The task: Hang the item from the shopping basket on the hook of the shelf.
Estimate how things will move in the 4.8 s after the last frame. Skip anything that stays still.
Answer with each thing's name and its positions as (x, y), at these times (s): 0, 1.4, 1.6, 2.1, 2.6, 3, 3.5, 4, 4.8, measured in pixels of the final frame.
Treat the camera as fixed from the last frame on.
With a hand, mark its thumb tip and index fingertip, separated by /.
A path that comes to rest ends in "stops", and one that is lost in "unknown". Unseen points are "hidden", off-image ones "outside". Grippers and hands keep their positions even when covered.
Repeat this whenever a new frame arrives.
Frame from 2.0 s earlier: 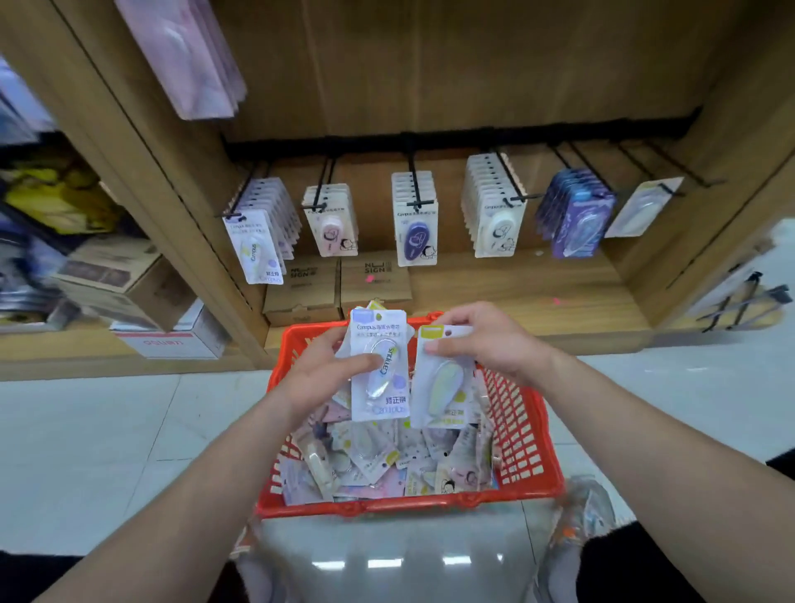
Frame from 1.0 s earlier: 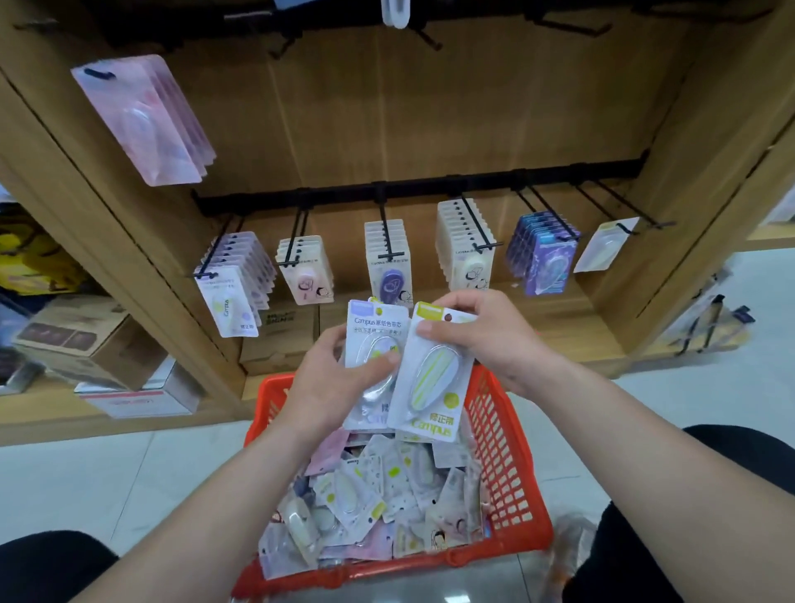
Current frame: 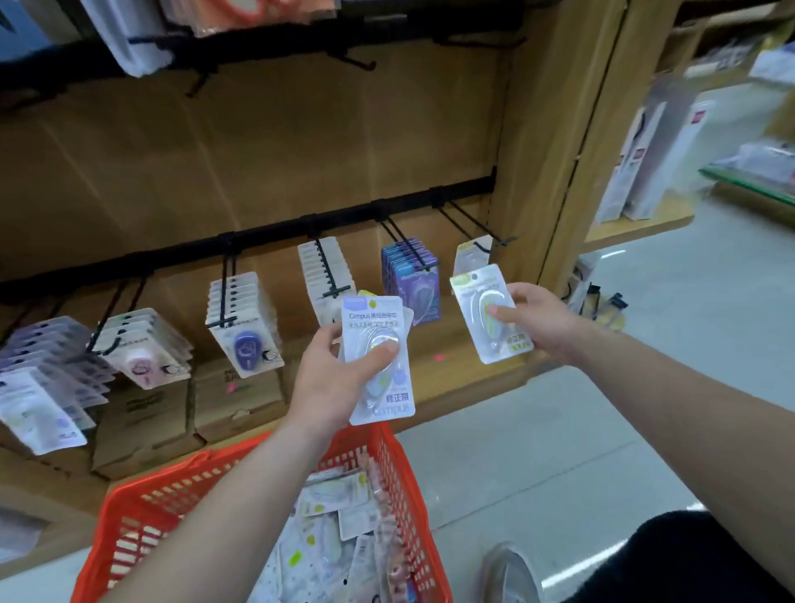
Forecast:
yellow-label correction tape pack: (491, 313) (472, 264) stops
purple-label correction tape pack: (378, 359) (360, 358) (343, 353) (187, 423) (12, 426) (27, 432) (48, 411) (52, 381) (52, 381)
yellow-label correction tape pack: hidden hidden (300, 360) (68, 467) outside outside outside outside (450, 325)
pink cartoon correction tape pack: hidden hidden hidden hidden hidden hidden hidden outside (273, 405)
left hand: (394, 344)/(368, 326) (361, 341)/(339, 338) (315, 351)/(305, 335) (36, 453)/(36, 433) outside outside outside outside (277, 399)/(266, 376)
right hand: (486, 307)/(488, 301) (368, 361)/(365, 347) (350, 357)/(353, 352) (186, 429)/(194, 411) (13, 432)/(12, 420) (25, 442)/(27, 432) (45, 418)/(58, 412) (23, 442)/(42, 438) (452, 319)/(447, 324)

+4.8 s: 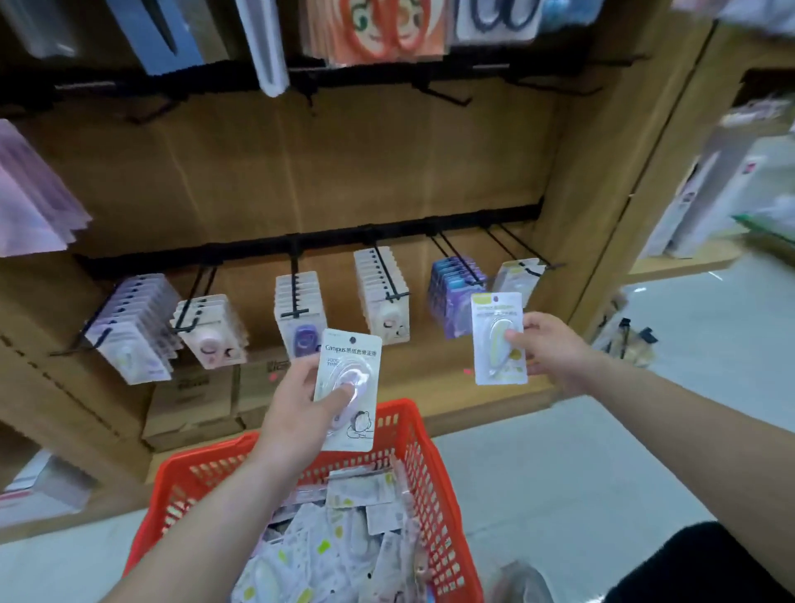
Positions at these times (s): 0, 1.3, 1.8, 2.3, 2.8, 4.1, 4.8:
yellow-label correction tape pack: (499, 338) (521, 289) stops
pink cartoon correction tape pack: (347, 390) (375, 376) (302, 378) (201, 370) (202, 361) (213, 340) (213, 340)
pink-label correction tape pack: hidden (388, 515) (388, 515) (388, 515) (388, 515) hidden (321, 532)
pink-label correction tape pack: hidden hidden (324, 552) (324, 552) (324, 552) (324, 552) (278, 548)
yellow-label correction tape pack: hidden hidden (268, 588) (268, 588) (268, 588) (283, 596) (268, 583)
left hand: (350, 385)/(342, 364) (382, 369)/(370, 356) (301, 380)/(291, 362) (191, 369)/(180, 355) (190, 355)/(189, 335) (289, 578)/(276, 533) (272, 569)/(251, 543)
right hand: (505, 333)/(500, 337) (442, 372)/(457, 380) (356, 393)/(371, 388) (265, 423)/(290, 417) (280, 431)/(300, 419) (313, 551)/(309, 497) (317, 537)/(321, 515)

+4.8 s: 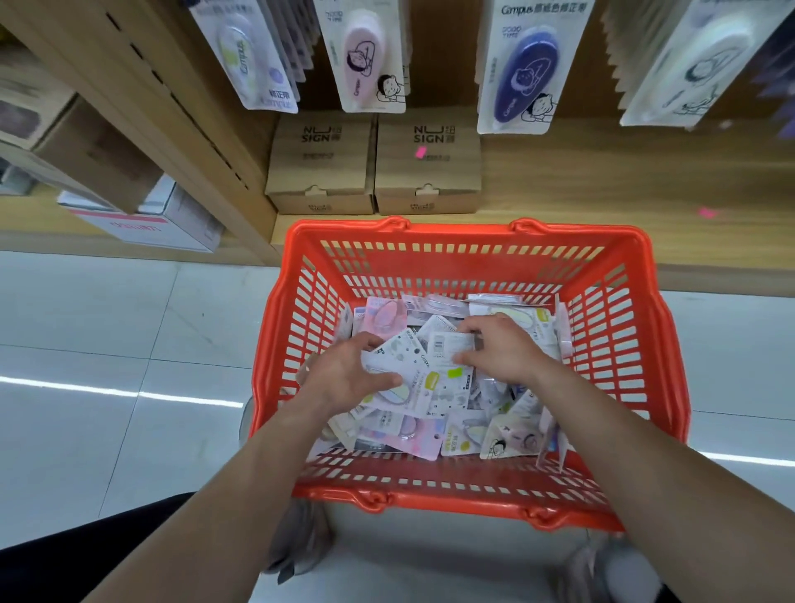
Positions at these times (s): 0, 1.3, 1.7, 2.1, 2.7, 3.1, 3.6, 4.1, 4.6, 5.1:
pink-label correction tape pack: (450, 349) (488, 328) (468, 333) (467, 349) (483, 332) (473, 341) (484, 320) (502, 331) (483, 330) (484, 331)
pink-label correction tape pack: (404, 351) (398, 325) (423, 313) (408, 312) (392, 309) (418, 321) (437, 325) (439, 344) (434, 350) (446, 352)
yellow-label correction tape pack: (397, 384) (433, 341) (443, 336) (430, 364) (413, 353) (430, 369) (457, 379) (493, 391) (480, 409) (472, 423)
left hand: (403, 373)/(379, 338) (431, 346)/(422, 322) (449, 334)/(451, 307) (434, 321)/(426, 302) (417, 322)/(412, 303) (440, 336)/(435, 313) (446, 327)/(464, 314) (434, 306)/(436, 288) (471, 342)/(433, 320) (439, 327)/(446, 311)
right hand: (450, 355)/(454, 333) (493, 310)/(477, 293) (464, 317)/(491, 283) (446, 333)/(483, 271) (497, 343)/(508, 313) (489, 322)/(514, 300) (483, 317)/(532, 279) (492, 331)/(501, 312) (487, 312)/(467, 307) (481, 322)/(468, 305)

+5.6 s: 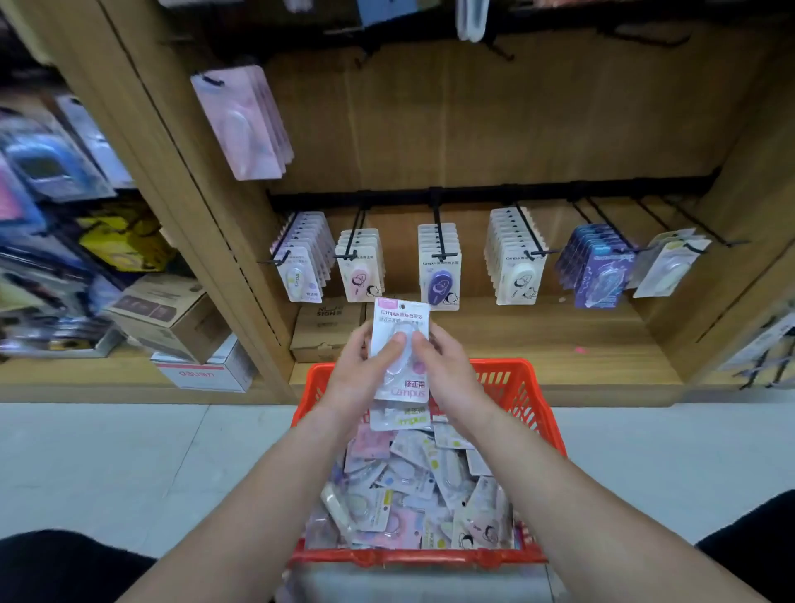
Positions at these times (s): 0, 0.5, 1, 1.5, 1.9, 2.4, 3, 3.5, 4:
pink-label correction tape pack: (380, 347) (298, 234) (291, 189) (293, 189) (294, 194) (302, 195) (373, 121) stops
pink-label correction tape pack: (400, 349) (354, 244) (410, 155) (408, 137) (409, 138) (380, 140) stops
yellow-label correction tape pack: (400, 404) (336, 299) (305, 247) (296, 247) (297, 250) (294, 251) (288, 213) (275, 212) (280, 214)
left hand: (405, 334)/(394, 324) (302, 210)/(306, 202) (265, 171)/(272, 171) (271, 172)/(275, 171) (270, 176)/(272, 175) (285, 181)/(271, 174) (285, 203)/(241, 151) (274, 205)/(259, 178) (277, 204)/(266, 179)
right hand: (414, 334)/(401, 325) (350, 207)/(344, 204) (381, 112)/(383, 105) (379, 93)/(381, 87) (385, 92)/(389, 90) (348, 156)/(352, 162) (365, 106)/(366, 101) (367, 106)/(379, 105) (364, 95)/(377, 108)

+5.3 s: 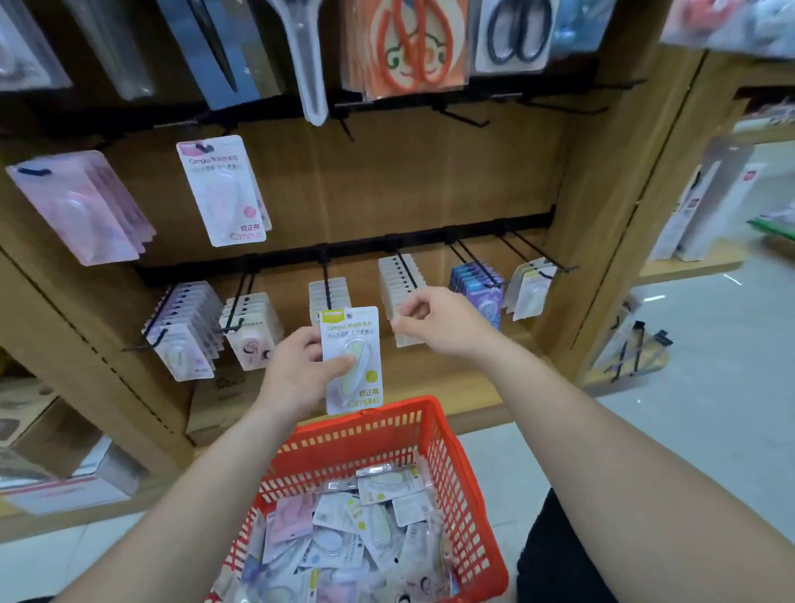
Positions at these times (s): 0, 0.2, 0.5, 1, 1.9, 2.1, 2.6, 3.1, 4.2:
yellow-label correction tape pack: (352, 359) (420, 359) (523, 340) (541, 307) (535, 294) stops
yellow-label correction tape pack: hidden hidden hidden hidden hidden (388, 483) (375, 484) (376, 497) (365, 508)
left hand: (351, 360)/(342, 340) (420, 358)/(410, 343) (524, 342)/(517, 324) (545, 303)/(537, 293) (415, 453)/(409, 444) (334, 531)/(326, 522) (329, 531)/(312, 513) (357, 513)/(339, 512) (339, 509)/(328, 497)
right hand: (391, 320)/(401, 321) (465, 339)/(475, 338) (557, 375)/(570, 377) (575, 383)/(580, 382) (468, 428)/(472, 421) (409, 497)/(412, 485) (380, 479)/(387, 459) (380, 512)/(394, 485) (353, 515)/(370, 479)

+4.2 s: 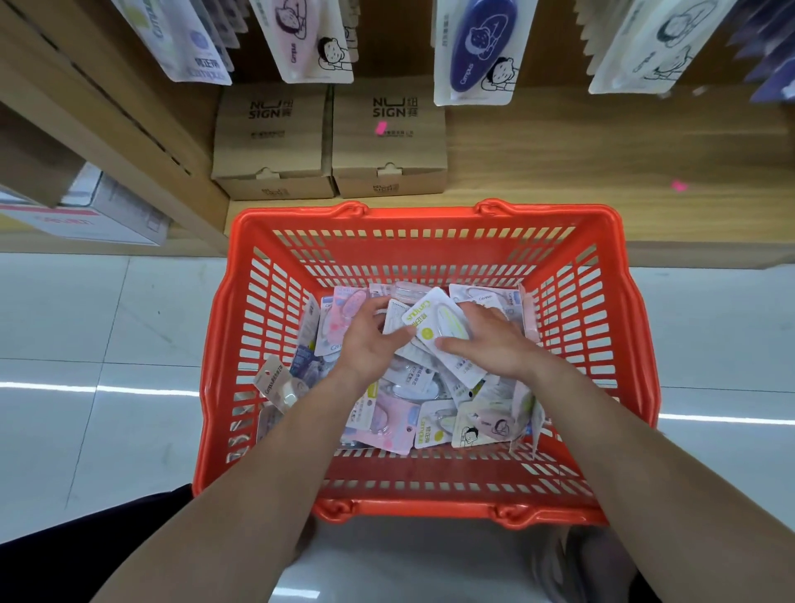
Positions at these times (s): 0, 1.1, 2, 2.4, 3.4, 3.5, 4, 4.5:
yellow-label correction tape pack: (446, 333) (435, 355) (444, 344) (448, 337) (440, 307) (442, 302) (437, 327) (445, 314)
pink-label correction tape pack: hidden (378, 365) (413, 367) (424, 359) (446, 351) (451, 347) (456, 372) (485, 338)
left hand: (412, 326)/(398, 306) (362, 348)/(361, 334) (406, 340)/(391, 315) (414, 332)/(398, 321) (447, 347)/(423, 309) (446, 344)/(429, 315) (440, 383)/(436, 345) (476, 369)/(451, 337)
right hand: (432, 340)/(456, 298) (426, 383)/(455, 330) (429, 345)/(437, 317) (420, 361)/(427, 328) (451, 338)/(493, 285) (462, 330)/(511, 284) (460, 349)/(493, 266) (466, 307)/(507, 263)

